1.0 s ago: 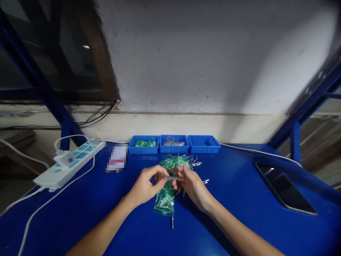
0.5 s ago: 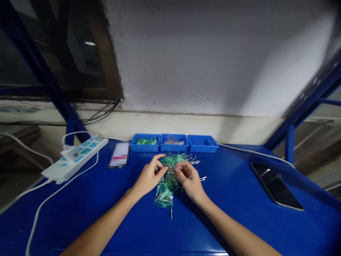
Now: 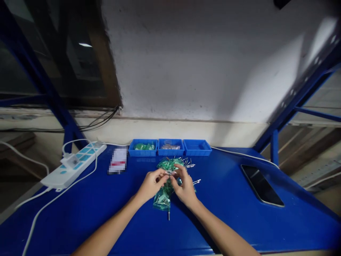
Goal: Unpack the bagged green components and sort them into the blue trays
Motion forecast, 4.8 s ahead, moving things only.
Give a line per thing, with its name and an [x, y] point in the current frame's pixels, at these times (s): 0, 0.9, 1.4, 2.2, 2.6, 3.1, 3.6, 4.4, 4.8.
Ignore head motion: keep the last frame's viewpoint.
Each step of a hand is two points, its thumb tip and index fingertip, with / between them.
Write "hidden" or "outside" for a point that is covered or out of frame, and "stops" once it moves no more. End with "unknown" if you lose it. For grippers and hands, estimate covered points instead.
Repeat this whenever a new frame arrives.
small clear plastic bag: [170, 174] [167, 175] [165, 180] [163, 180] [163, 178] [164, 182] [164, 182] [164, 177] [165, 181]
left hand: [168, 176]/[168, 177] [159, 170]/[164, 170] [162, 180]/[163, 179] [160, 180]/[163, 182] [158, 182]/[163, 187] [160, 181]/[162, 182] [158, 181]/[164, 183] [162, 186]/[167, 176] [162, 183]/[164, 179]
right hand: [172, 177]/[174, 166] [174, 172]/[174, 174] [168, 185]/[163, 181] [166, 187]/[160, 181] [168, 183]/[165, 183] [170, 185]/[163, 182] [168, 183]/[163, 180] [165, 180]/[163, 176] [166, 181]/[167, 184]

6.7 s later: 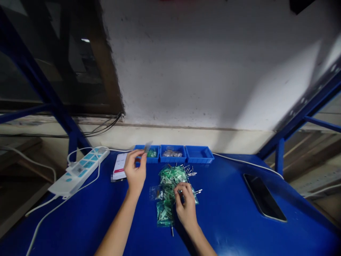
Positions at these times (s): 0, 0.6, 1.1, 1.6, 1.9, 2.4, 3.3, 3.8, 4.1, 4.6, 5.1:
small clear plastic bag: [157, 193] [157, 193] [157, 195] [157, 193] [164, 174] [173, 149] [180, 146] [176, 142] [176, 142] [172, 144] [170, 144]
left hand: [147, 154]/[146, 151] [155, 184]/[158, 183] [152, 187]/[156, 181] [155, 187]/[154, 186] [159, 169]/[159, 170] [171, 144]/[171, 145] [176, 147]/[178, 147] [175, 151]/[180, 151] [172, 151]/[178, 156] [168, 143]/[174, 151] [165, 146]/[170, 149]
right hand: [178, 192]/[174, 193] [185, 194]/[181, 196] [188, 195]/[190, 195] [184, 192]/[184, 186] [177, 175]/[176, 177] [179, 143]/[174, 144] [187, 149]/[179, 146] [180, 145]/[177, 145] [180, 148]/[180, 142] [179, 150]/[176, 150] [175, 149]/[173, 153]

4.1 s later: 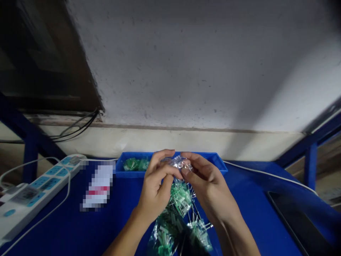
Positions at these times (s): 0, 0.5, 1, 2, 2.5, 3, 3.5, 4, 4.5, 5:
small clear plastic bag: [176, 164] [170, 166] [165, 167] [172, 166] [173, 164] [174, 168] [171, 160] [178, 166] [174, 163] [173, 166]
left hand: [170, 170]/[180, 180] [162, 157]/[173, 170] [158, 162]/[166, 168] [164, 162]/[164, 162] [165, 165]/[171, 168] [171, 164]/[173, 163] [171, 165]/[175, 163] [171, 165]/[178, 162] [171, 166]/[175, 166] [169, 164]/[170, 161]
right hand: [182, 167]/[182, 156] [182, 172]/[177, 171] [175, 169]/[171, 177] [183, 162]/[180, 164] [179, 165]/[179, 163] [184, 166]/[177, 168] [181, 163]/[177, 161] [181, 161]/[171, 165] [183, 165]/[178, 164] [179, 166]/[175, 160]

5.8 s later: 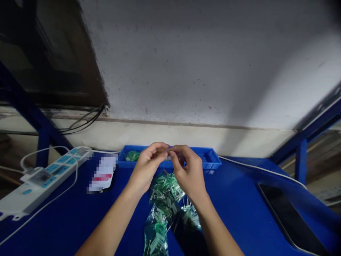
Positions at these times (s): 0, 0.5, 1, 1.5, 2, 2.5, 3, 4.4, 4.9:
small clear plastic bag: [169, 153] [166, 153] [254, 146] [195, 142] hidden hidden hidden hidden hidden
small bag of green components: [166, 188] [166, 188] [166, 188] [166, 188] [154, 188] [153, 191] [151, 200] [164, 202] [158, 199]
left hand: [168, 153]/[168, 147] [167, 154]/[167, 145] [148, 141]/[148, 132] [168, 179]/[170, 175] [150, 179]/[151, 170] [148, 175]/[151, 171] [148, 176]/[151, 170] [164, 190]/[167, 186] [160, 189]/[163, 187]
right hand: [174, 153]/[168, 152] [173, 156]/[165, 154] [244, 148]/[247, 137] [192, 150]/[189, 142] [188, 146]/[190, 137] [162, 182]/[161, 177] [155, 189]/[158, 192] [171, 193]/[169, 189] [167, 194]/[165, 188]

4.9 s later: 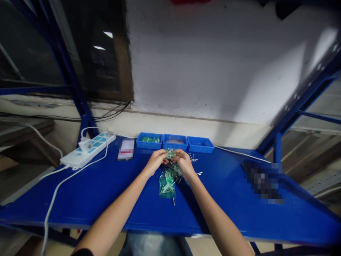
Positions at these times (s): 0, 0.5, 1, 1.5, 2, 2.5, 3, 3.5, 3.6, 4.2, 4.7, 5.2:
left hand: [170, 154]/[171, 155] [173, 156]/[173, 157] [169, 152]/[168, 153] [171, 152]/[171, 152] [171, 153]/[171, 155] [170, 154]/[171, 148] [170, 154]/[169, 148] [167, 153]/[168, 155] [166, 153]/[168, 154] [170, 154]/[169, 149] stops

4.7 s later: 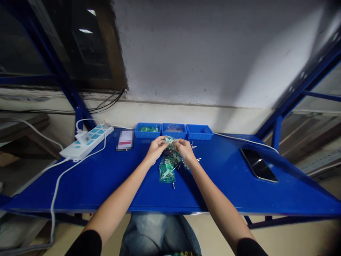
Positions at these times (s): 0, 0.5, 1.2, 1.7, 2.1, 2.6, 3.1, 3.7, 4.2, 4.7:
left hand: [171, 143]/[169, 137] [169, 141]/[168, 137] [170, 145]/[170, 139] [168, 142]/[170, 141] [169, 142]/[171, 141] [166, 146]/[166, 145] [160, 137]/[164, 141] [166, 142]/[166, 141] [167, 145]/[169, 142] [167, 148]/[172, 146]
right hand: [173, 141]/[174, 145] [173, 144]/[170, 146] [174, 143]/[171, 140] [173, 143]/[173, 142] [172, 143]/[170, 143] [169, 146]/[167, 145] [170, 144]/[167, 142] [168, 145]/[170, 144] [168, 147]/[171, 146] [171, 152]/[172, 151]

